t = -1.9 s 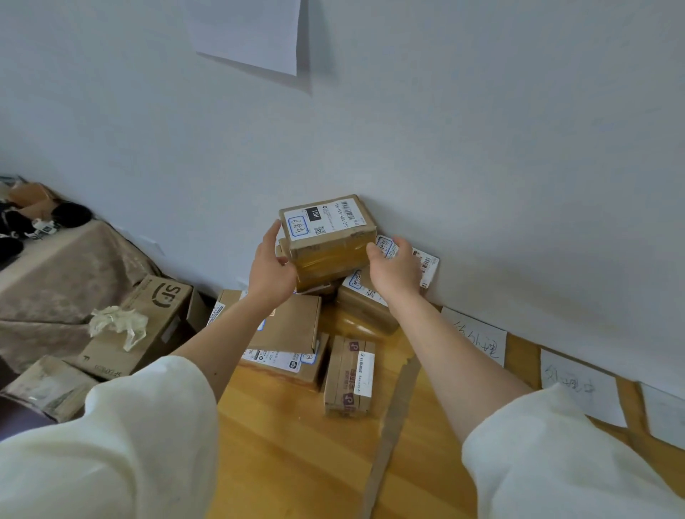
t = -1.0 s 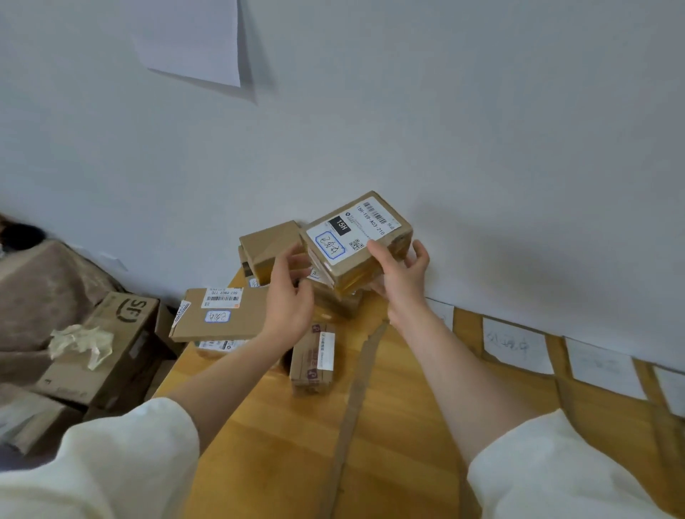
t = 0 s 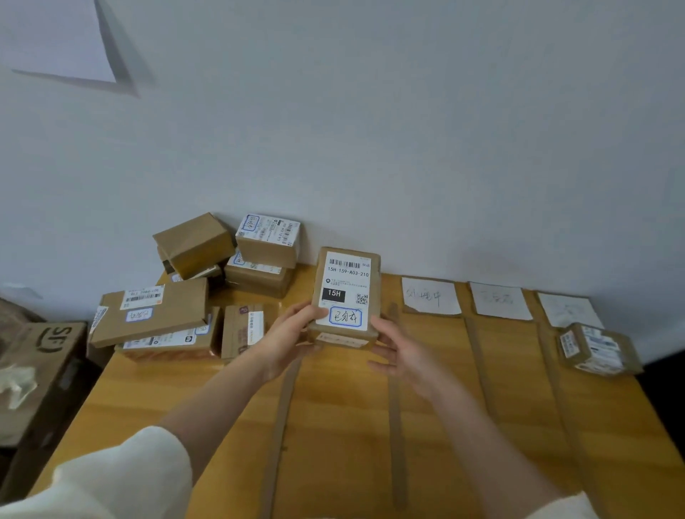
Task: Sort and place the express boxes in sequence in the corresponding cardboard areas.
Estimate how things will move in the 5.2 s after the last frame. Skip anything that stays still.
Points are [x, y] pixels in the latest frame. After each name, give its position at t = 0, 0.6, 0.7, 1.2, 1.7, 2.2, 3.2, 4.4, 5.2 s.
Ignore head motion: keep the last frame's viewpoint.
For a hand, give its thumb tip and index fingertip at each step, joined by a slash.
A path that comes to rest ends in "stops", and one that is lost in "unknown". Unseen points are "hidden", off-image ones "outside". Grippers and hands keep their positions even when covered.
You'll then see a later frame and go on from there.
taped cardboard box with 15H label: [346, 296] [398, 323] [420, 329] [521, 360] [527, 351] stops
small box with purple print: [246, 330] [246, 330] [246, 330] [246, 330] [246, 330] [246, 330] [246, 330] [298, 343] [348, 358]
left hand: [329, 314]/[326, 307] [378, 326]/[376, 332] [377, 329]/[369, 335] [395, 366]/[385, 367] [396, 393]/[377, 389] [386, 389]/[374, 387] [214, 362]/[212, 357] [245, 348]/[271, 357] [298, 383]/[303, 386]
right hand: [367, 321]/[367, 316] [429, 341]/[421, 342] [449, 349]/[440, 351] [549, 368]/[538, 371] [555, 370]/[560, 370] [537, 354]/[549, 350] [259, 348]/[272, 344] [290, 347]/[295, 352] [344, 381]/[352, 360]

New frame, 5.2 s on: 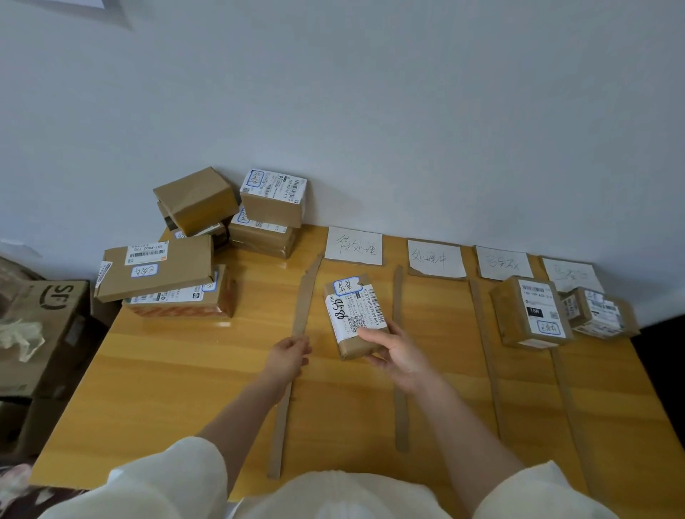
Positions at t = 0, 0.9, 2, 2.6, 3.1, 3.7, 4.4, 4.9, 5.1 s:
small box with purple print: [356, 316] [618, 380] stops
flat cardboard box: [155, 266] [155, 266] [155, 266] [155, 266] [155, 266] [155, 266] [168, 267] [284, 287] [332, 314]
left hand: [306, 338]/[311, 342] [464, 411]/[457, 388] [469, 415]/[453, 387] [451, 387]/[441, 375] [297, 357]/[300, 350] [164, 353]/[150, 339] [102, 288]/[84, 282] [193, 270]/[192, 261] [264, 275]/[256, 261]
right hand: [354, 336]/[360, 317] [640, 386]/[625, 392] [621, 379]/[619, 393] [572, 365]/[567, 376] [355, 329]/[354, 337] [199, 278]/[226, 262] [188, 259]/[215, 248] [291, 259]/[306, 254] [312, 270]/[317, 263]

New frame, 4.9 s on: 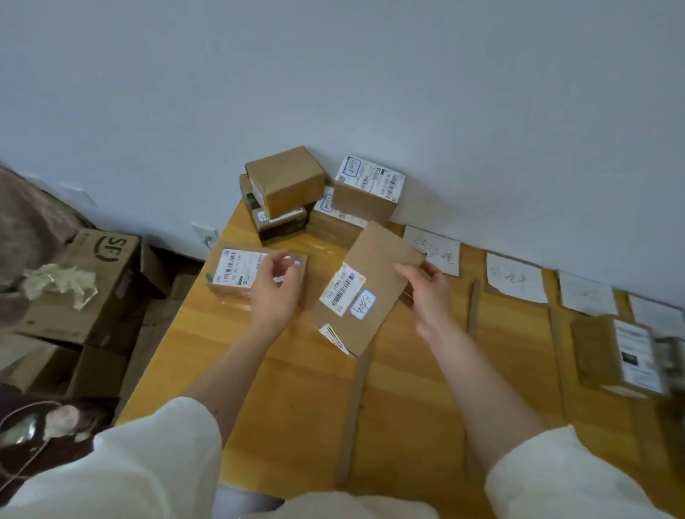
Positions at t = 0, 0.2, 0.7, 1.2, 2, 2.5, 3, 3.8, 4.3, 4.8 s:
flat cardboard box: [366, 289] [420, 329] [453, 344] [472, 345] [649, 467] [650, 473] [651, 476] hidden hidden hidden
left hand: [293, 263]/[289, 252] [372, 284]/[357, 264] [432, 336]/[421, 325] [448, 343]/[433, 340] [459, 401]/[442, 374] [461, 409]/[444, 376] [456, 414]/[442, 377] [311, 356]/[308, 343] [256, 362]/[249, 334] [258, 361]/[249, 334]
right hand: [396, 267]/[407, 262] [423, 286]/[424, 276] [497, 330]/[512, 320] [519, 373]/[515, 371] outside/[651, 513] [634, 513]/[616, 504] [610, 504]/[599, 500] [370, 319]/[375, 316] [294, 298]/[311, 251] [280, 323]/[303, 263]

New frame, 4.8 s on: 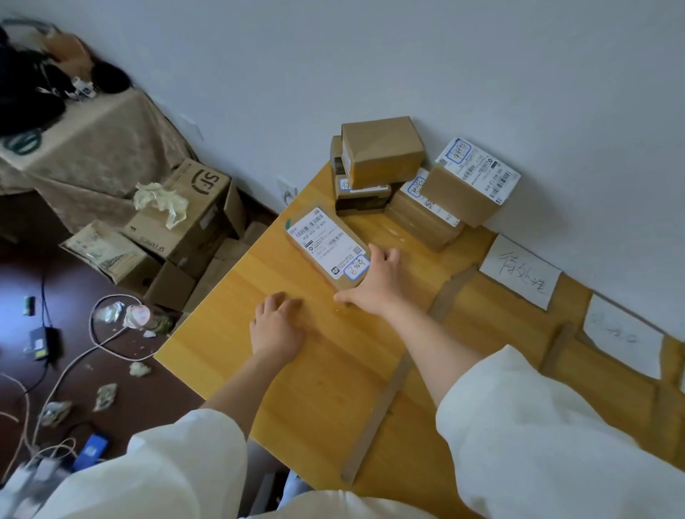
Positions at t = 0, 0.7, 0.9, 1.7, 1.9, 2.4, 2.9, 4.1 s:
long box with orange patterned side: [330, 248] [378, 261] [396, 266] [491, 341] [521, 366] outside outside outside
left hand: [301, 328]/[299, 299] [375, 293]/[349, 271] [404, 302]/[372, 277] [493, 366]/[480, 345] [513, 381]/[503, 375] [506, 428]/[494, 401] [498, 445]/[482, 410] [489, 353]/[481, 340]
right hand: [332, 299]/[372, 244] [370, 335]/[431, 287] [397, 338]/[456, 293] [535, 371]/[515, 369] [561, 396]/[538, 389] outside outside [595, 386]/[604, 373]

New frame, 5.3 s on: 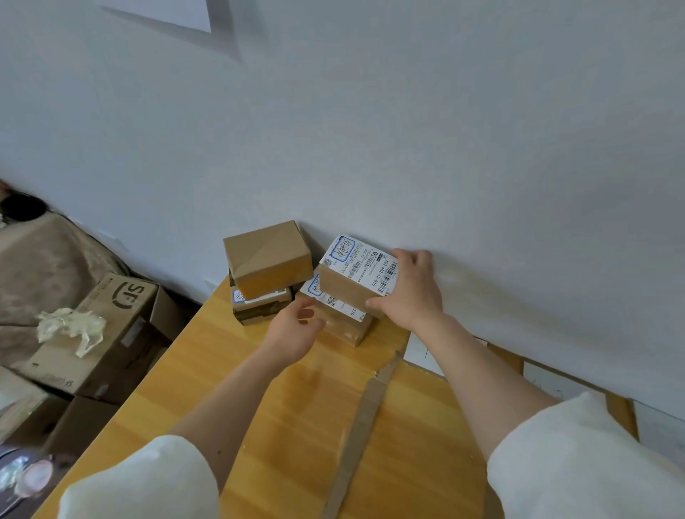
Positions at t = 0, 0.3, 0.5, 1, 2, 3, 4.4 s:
box with white label covering its top: [360, 273] [364, 278] [376, 299] [409, 332] [582, 479] [622, 511] [590, 485]
left hand: [322, 314]/[314, 293] [313, 298]/[312, 293] [309, 279]/[312, 286] [367, 339]/[374, 339] [470, 448]/[458, 434] outside/[429, 492] [296, 404]/[288, 366]
right hand: [367, 301]/[395, 251] [371, 312]/[399, 255] [399, 334]/[406, 269] [446, 346]/[458, 275] [635, 487]/[573, 478] [640, 514]/outside [339, 305]/[365, 321]

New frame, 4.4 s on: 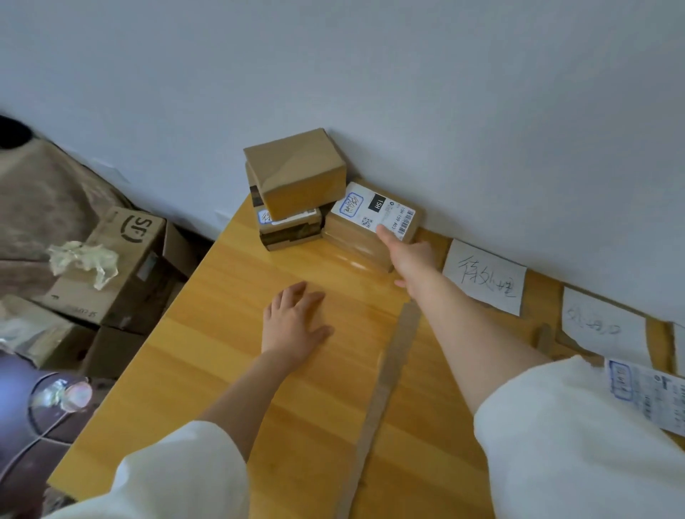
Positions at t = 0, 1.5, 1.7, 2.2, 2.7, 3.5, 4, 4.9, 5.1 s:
second cardboard box with 15H label: [371, 223] [378, 254] [388, 264] [432, 301] [492, 348] [499, 333] stops
plain brown box with amber tape: [295, 172] [295, 172] [295, 172] [295, 172] [295, 172] [295, 172] [299, 172] [338, 199] [356, 230]
left hand: [331, 327]/[320, 291] [337, 291]/[328, 265] [342, 306]/[335, 276] [366, 337]/[374, 316] [350, 350]/[353, 321] [322, 366]/[323, 323] [270, 316]/[253, 271] [271, 323]/[252, 280] [277, 328]/[264, 299]
right hand: [378, 225]/[402, 244] [388, 269]/[405, 266] [401, 282]/[421, 276] [454, 318]/[460, 306] [493, 353]/[484, 360] [416, 323]/[412, 333] [312, 175]/[334, 198] [350, 194]/[350, 221] [372, 235]/[377, 244]

